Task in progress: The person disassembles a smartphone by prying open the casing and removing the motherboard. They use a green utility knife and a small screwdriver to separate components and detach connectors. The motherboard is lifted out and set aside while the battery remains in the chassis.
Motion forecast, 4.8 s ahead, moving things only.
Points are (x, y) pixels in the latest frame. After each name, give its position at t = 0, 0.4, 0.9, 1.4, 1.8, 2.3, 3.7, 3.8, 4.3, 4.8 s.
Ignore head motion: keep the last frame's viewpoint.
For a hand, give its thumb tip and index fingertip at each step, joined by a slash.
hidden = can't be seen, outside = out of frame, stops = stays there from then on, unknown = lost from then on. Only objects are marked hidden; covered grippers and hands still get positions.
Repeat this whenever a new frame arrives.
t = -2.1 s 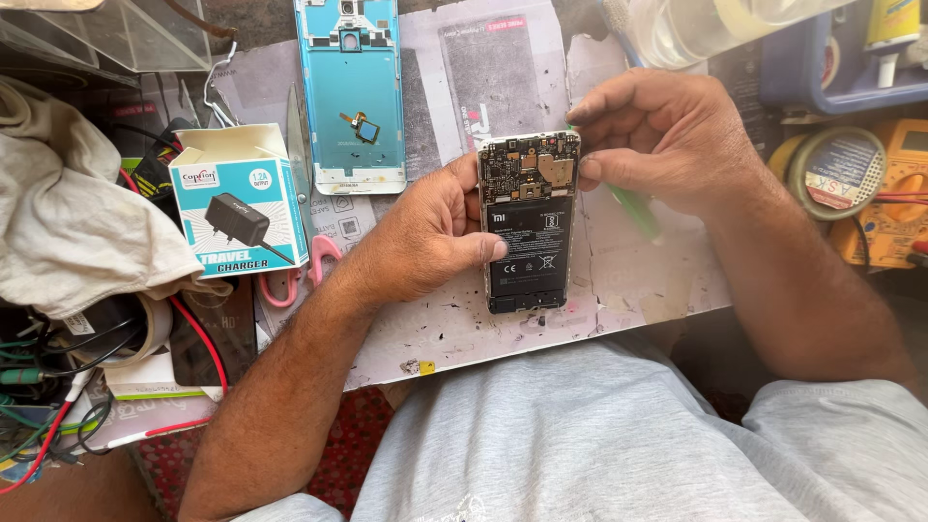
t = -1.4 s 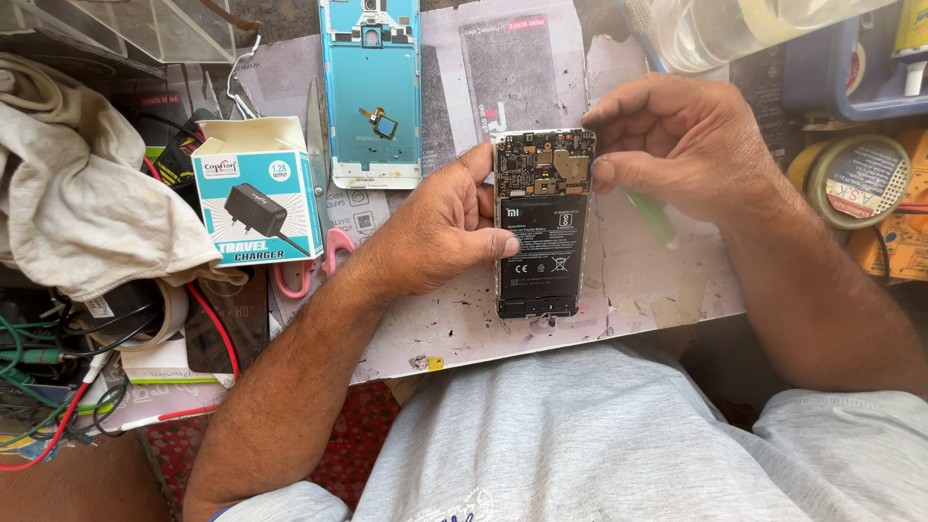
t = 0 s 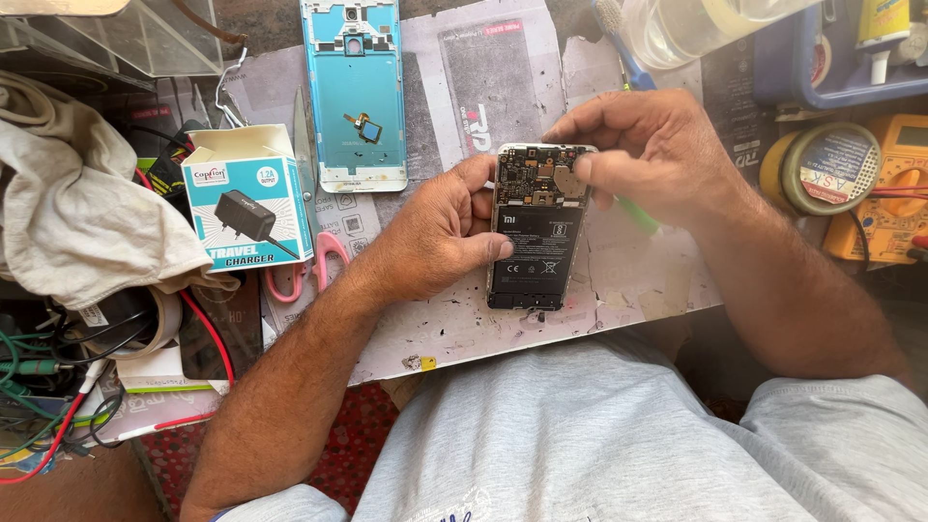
right hand: (585, 166)/(555, 142) (605, 146)/(564, 136) (605, 144)/(562, 134) (603, 145)/(562, 133) (603, 142)/(562, 132) (604, 143)/(564, 131) (602, 144)/(566, 132) (603, 143)/(567, 131) (603, 144)/(566, 133) (590, 149)/(587, 118)

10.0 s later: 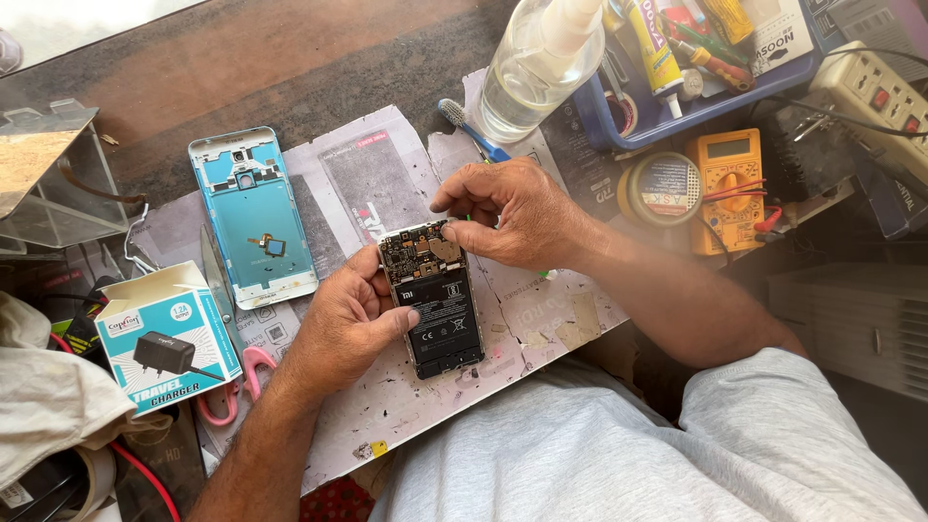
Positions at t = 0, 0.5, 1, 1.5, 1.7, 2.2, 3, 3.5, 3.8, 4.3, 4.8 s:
opened smartphone with black battery: (432, 299) (432, 298) (432, 299) (432, 299) (432, 300) (429, 298) (413, 294) (413, 295) (412, 296) (413, 293) (413, 305)
green utility knife: hidden hidden hidden hidden hidden hidden (472, 236) (485, 225) (501, 212) (512, 255) (514, 280)
left hand: (415, 319)/(421, 257) (413, 320)/(420, 257) (415, 318)/(423, 257) (415, 320)/(423, 257) (414, 321)/(423, 258) (415, 318)/(421, 257) (404, 307)/(406, 240) (403, 303)/(397, 231) (401, 303)/(395, 234) (398, 296)/(355, 213) (407, 298)/(354, 222)
right hand: (453, 233)/(440, 208) (454, 234)/(440, 208) (452, 233)/(439, 209) (454, 235)/(439, 210) (454, 234)/(439, 209) (452, 232)/(437, 208) (486, 231)/(493, 216) (484, 226)/(494, 223) (513, 220)/(519, 216) (521, 256)/(513, 235) (526, 286)/(515, 258)

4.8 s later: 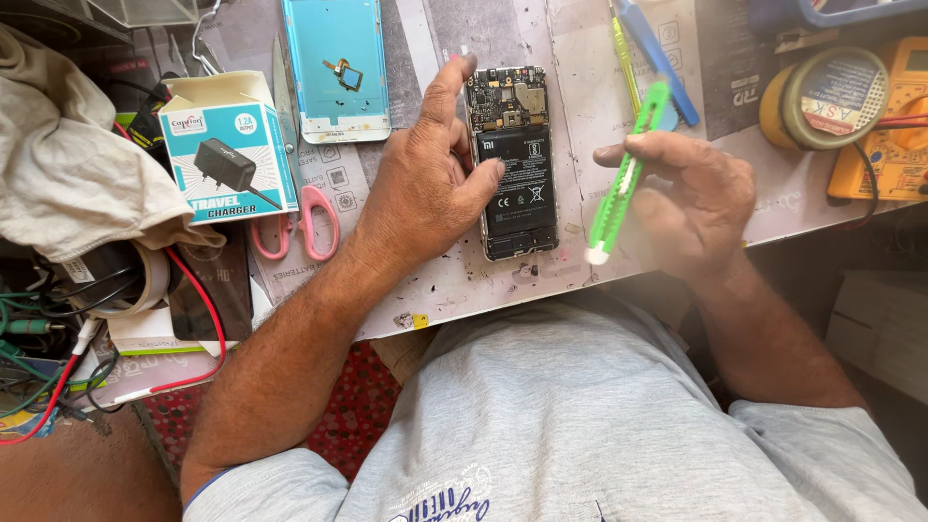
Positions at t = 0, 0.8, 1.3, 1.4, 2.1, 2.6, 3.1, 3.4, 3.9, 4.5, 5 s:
green utility knife: (628, 171) (669, 206) (668, 224) (654, 267) (646, 239) (643, 188) (640, 181) (659, 178) (683, 170) (677, 189) (670, 190)
black plastic speaker module: (522, 245) (522, 245) (522, 245) (522, 245) (522, 245) (522, 245) (525, 242) (524, 246) (349, 54) (287, 27) (291, 37)
left hand: (494, 166)/(462, 54) (491, 165)/(467, 83) (506, 218)/(499, 183) (508, 244)/(500, 206) (494, 252)/(502, 213) (490, 248)/(504, 210) (513, 251)/(517, 222) (515, 253)/(515, 228) (351, 39)/(368, 47) (288, 39)/(268, 14) (277, 33)/(253, 5)
right hand: (636, 183)/(639, 144) (649, 207)/(662, 172) (633, 212)/(626, 199) (611, 262)/(605, 249) (602, 244)/(605, 230) (610, 201)/(602, 186) (609, 194)/(602, 190) (632, 186)/(628, 182) (654, 177)/(655, 173) (641, 192)/(640, 183) (633, 192)/(636, 182)

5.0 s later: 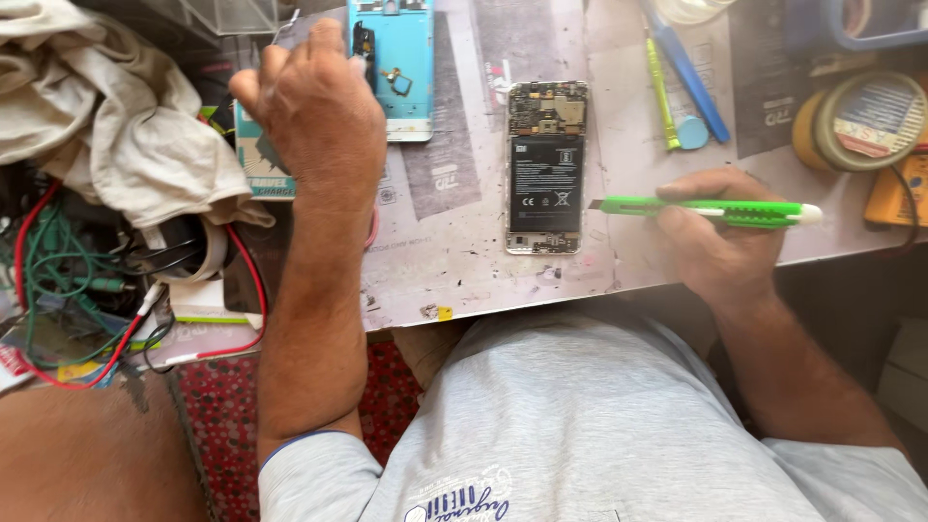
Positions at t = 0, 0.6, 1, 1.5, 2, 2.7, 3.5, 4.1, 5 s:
green utility knife: (708, 210) (690, 210) (687, 207) (687, 207) (687, 207) (688, 208) (682, 205) (677, 206) (652, 208)
left hand: (352, 52)/(334, 27) (419, 70)/(394, 36) (444, 78)/(431, 54) (477, 103)/(473, 89) (478, 104)/(475, 95) (481, 106)/(477, 99) (481, 106)/(479, 101) (512, 150)/(518, 90) (518, 178)/(533, 69)
right hand: (670, 211)/(673, 202) (665, 214)/(668, 186) (675, 209)/(668, 180) (676, 209)/(668, 181) (673, 207)/(667, 181) (674, 208)/(667, 182) (656, 211)/(671, 176) (660, 209)/(665, 179) (621, 226)/(640, 172)

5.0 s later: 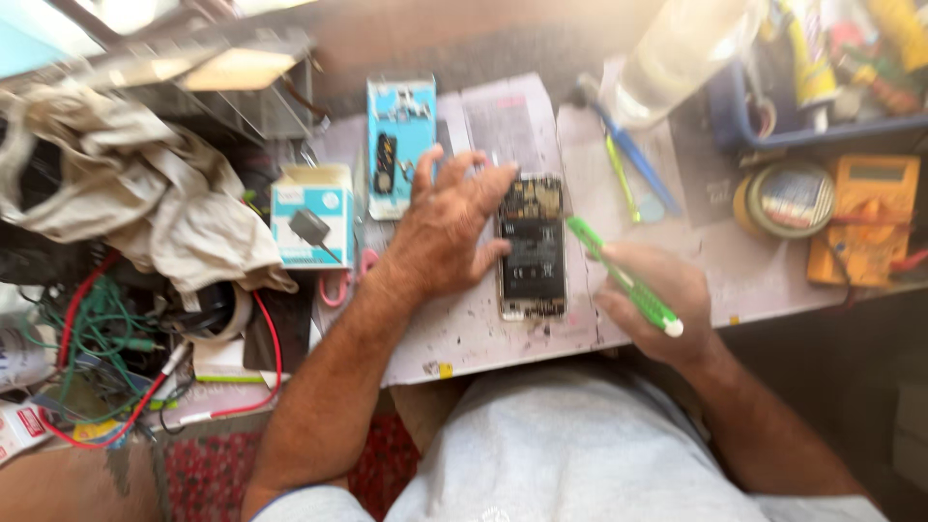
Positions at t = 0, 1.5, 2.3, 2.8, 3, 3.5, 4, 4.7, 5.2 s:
green utility knife: (624, 277) (629, 274) (643, 276) (638, 275) (639, 276) (651, 275) (651, 266) (664, 182) (667, 185)
left hand: (506, 252)/(514, 166) (510, 252)/(514, 171) (507, 262)/(509, 182) (510, 269)/(517, 186) (512, 273)/(517, 186) (513, 269)/(517, 181) (513, 267)/(518, 177) (522, 281)/(523, 179) (523, 279)/(525, 179)
right hand: (599, 292)/(610, 246) (602, 286)/(612, 245) (627, 280)/(637, 254) (624, 282)/(627, 249) (625, 282)/(627, 252) (632, 277)/(639, 252) (623, 262)/(630, 246) (628, 189)/(636, 172) (630, 192)/(634, 175)

